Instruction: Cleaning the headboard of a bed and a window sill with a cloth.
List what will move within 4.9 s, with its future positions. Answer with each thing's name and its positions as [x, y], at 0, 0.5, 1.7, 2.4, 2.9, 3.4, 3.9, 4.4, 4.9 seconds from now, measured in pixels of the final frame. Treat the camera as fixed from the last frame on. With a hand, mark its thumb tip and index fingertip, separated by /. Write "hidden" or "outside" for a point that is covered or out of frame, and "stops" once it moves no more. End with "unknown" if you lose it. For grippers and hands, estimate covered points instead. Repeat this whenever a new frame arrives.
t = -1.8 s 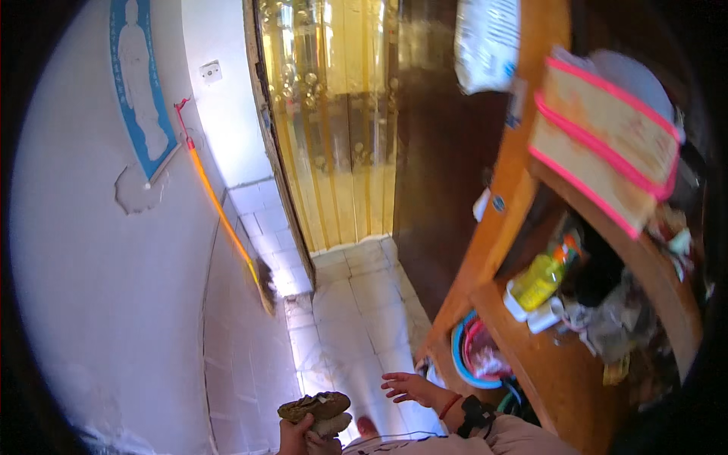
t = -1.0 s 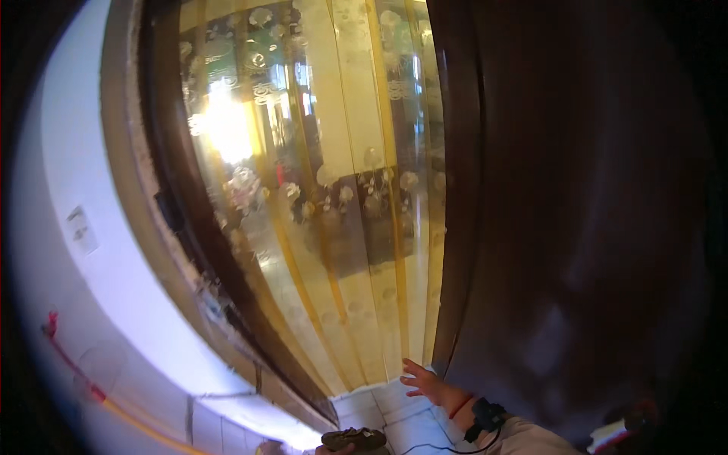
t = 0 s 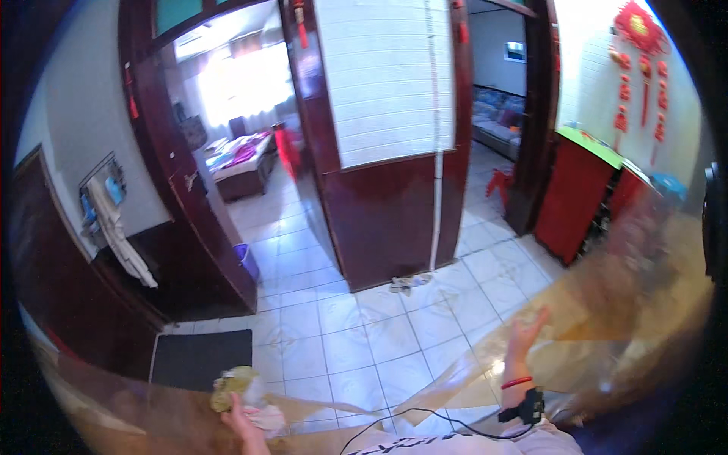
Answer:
olive green cloth: [227, 389] [229, 328] [328, 207] [272, 209] [254, 192] [250, 178] [241, 165] [224, 169] [208, 167]
grey-white cloth: [249, 384] [247, 323] [290, 195] [272, 212] [255, 188] [252, 172] [242, 161] [225, 162] [207, 163]
pale pink cloth: [266, 420] [259, 354] [290, 234] [273, 244] [254, 226] [241, 213] [233, 197] [222, 192] [198, 196]
left hand: [228, 394]/[230, 397] [225, 335]/[237, 337] [283, 220]/[289, 222] [274, 237]/[278, 229] [237, 239]/[237, 242] [238, 212]/[240, 212] [229, 197]/[228, 198] [217, 192]/[215, 194] [197, 196]/[195, 197]
right hand: [517, 320]/[545, 305] [479, 299]/[489, 294] [347, 213]/[343, 226] [279, 226]/[279, 235] [258, 200]/[258, 207] [263, 181]/[262, 186] [248, 171]/[249, 175] [232, 167]/[232, 170] [214, 169]/[214, 171]

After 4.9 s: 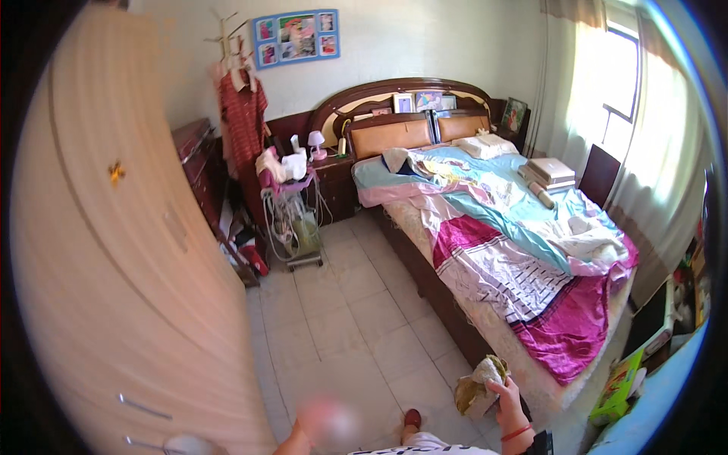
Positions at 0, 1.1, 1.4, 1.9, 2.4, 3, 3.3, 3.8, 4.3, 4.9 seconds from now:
olive green cloth: [471, 390] [350, 177] [327, 148] [312, 137] hidden hidden hidden hidden hidden hidden
grey-white cloth: [487, 378] [353, 169] [331, 141] [308, 135] hidden hidden hidden hidden hidden hidden
pale pink cloth: [334, 423] [286, 258] [283, 243] [307, 255] [333, 305] outside outside outside hidden hidden
left hand: [332, 419]/[334, 403] [274, 255]/[272, 255] [270, 241]/[264, 245] [300, 254]/[291, 266] [362, 321]/[347, 338] [470, 423]/[471, 445] outside unknown
right hand: [492, 381]/[494, 370] [361, 180]/[362, 181] [335, 143]/[335, 147] [289, 188]/[282, 185] [330, 297]/[329, 312] outside outside unknown

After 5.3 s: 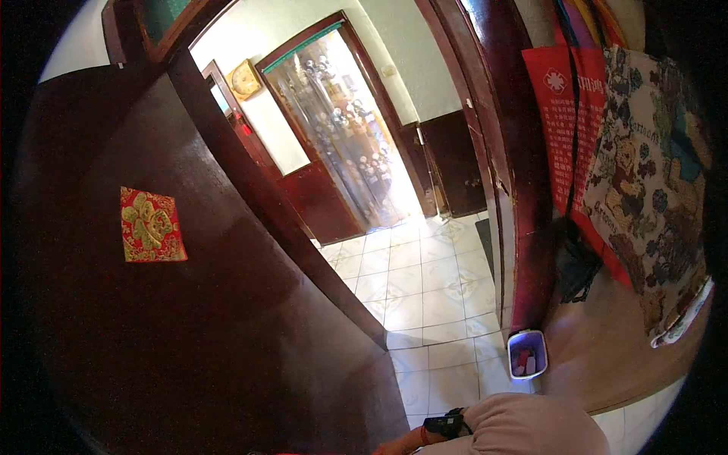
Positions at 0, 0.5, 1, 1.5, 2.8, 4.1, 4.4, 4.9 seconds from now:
pale pink cloth: hidden hidden outside outside [393, 324] [359, 225] [328, 216] [296, 219]
right hand: outside [402, 447]/[401, 453] outside outside [390, 323]/[386, 329] [357, 220]/[357, 227] [329, 212]/[327, 218] [293, 218]/[293, 224]

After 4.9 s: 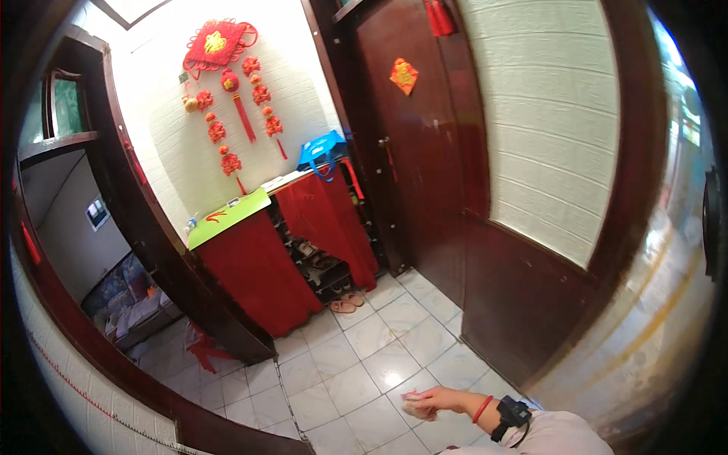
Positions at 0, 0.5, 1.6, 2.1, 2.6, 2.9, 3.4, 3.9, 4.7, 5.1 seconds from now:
pale pink cloth: [417, 405] [317, 379] [227, 355] [180, 390] [162, 387] [155, 386] [125, 372] [118, 353] [111, 331] [104, 329]
left hand: outside [308, 403]/[307, 396] [224, 356]/[220, 359] [180, 386]/[179, 388] [157, 392]/[158, 394] [156, 383]/[157, 385] [127, 372]/[127, 370] [122, 374]/[123, 371] [112, 329]/[113, 329] [104, 327]/[105, 328]
right hand: [413, 404]/[404, 403] [319, 366]/[318, 367] [230, 345]/[231, 353] [200, 357]/[201, 368] [156, 358]/[162, 365] [143, 351]/[147, 359] [146, 322]/[148, 325] [132, 341]/[135, 346] [127, 303]/[128, 305] [125, 291]/[127, 293]

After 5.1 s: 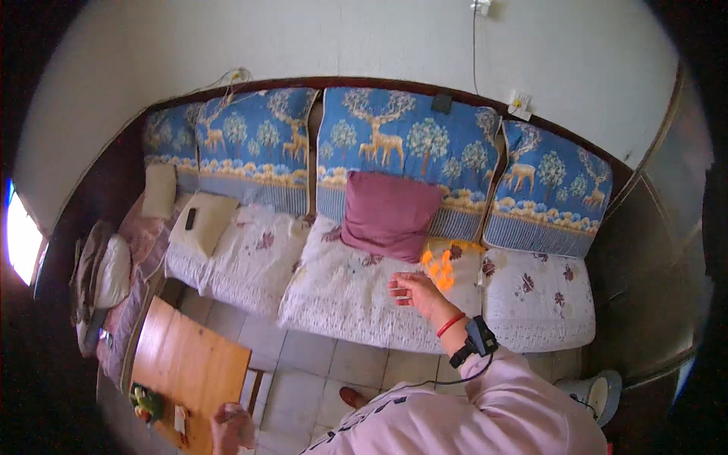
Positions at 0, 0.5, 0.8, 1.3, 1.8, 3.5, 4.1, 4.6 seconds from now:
pale pink cloth: [238, 425] [233, 348] [272, 322] [294, 312] [315, 302] [319, 291] [328, 291] [335, 310]
black smartphone: [441, 104] [441, 104] [441, 104] [443, 101] [437, 110] [462, 291] [513, 287] [513, 287]
left hand: [234, 411]/[239, 416] [222, 332]/[226, 330] [275, 323]/[273, 318] [296, 307]/[294, 307] [317, 296]/[310, 295] [315, 288]/[321, 289] [319, 282]/[326, 282] [334, 303]/[339, 304]
right hand: [399, 279]/[394, 278] [425, 177]/[423, 176] [434, 135]/[431, 136] [447, 114]/[442, 117] [440, 126]/[438, 127] [465, 290]/[462, 293] [501, 284]/[498, 284] [426, 262]/[423, 266]

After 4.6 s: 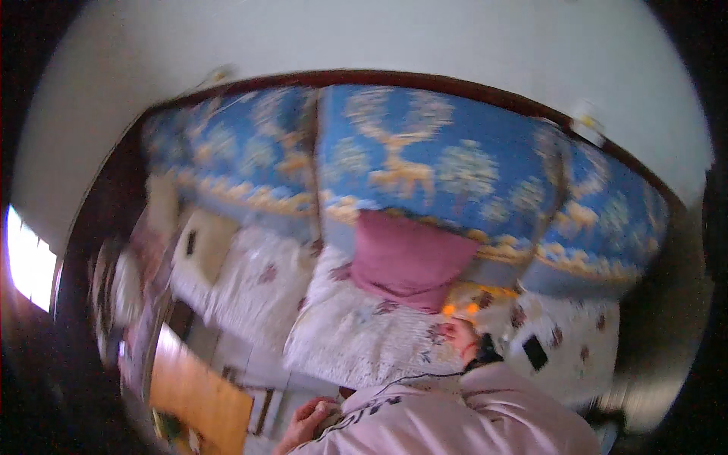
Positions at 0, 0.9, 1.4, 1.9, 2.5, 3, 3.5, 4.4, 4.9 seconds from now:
pale pink cloth: [328, 412] outside outside outside hidden hidden hidden hidden hidden
left hand: [326, 408]/[334, 402] outside outside outside unknown
right hand: [450, 319]/[446, 322] [308, 399]/[306, 394] outside outside outside unknown

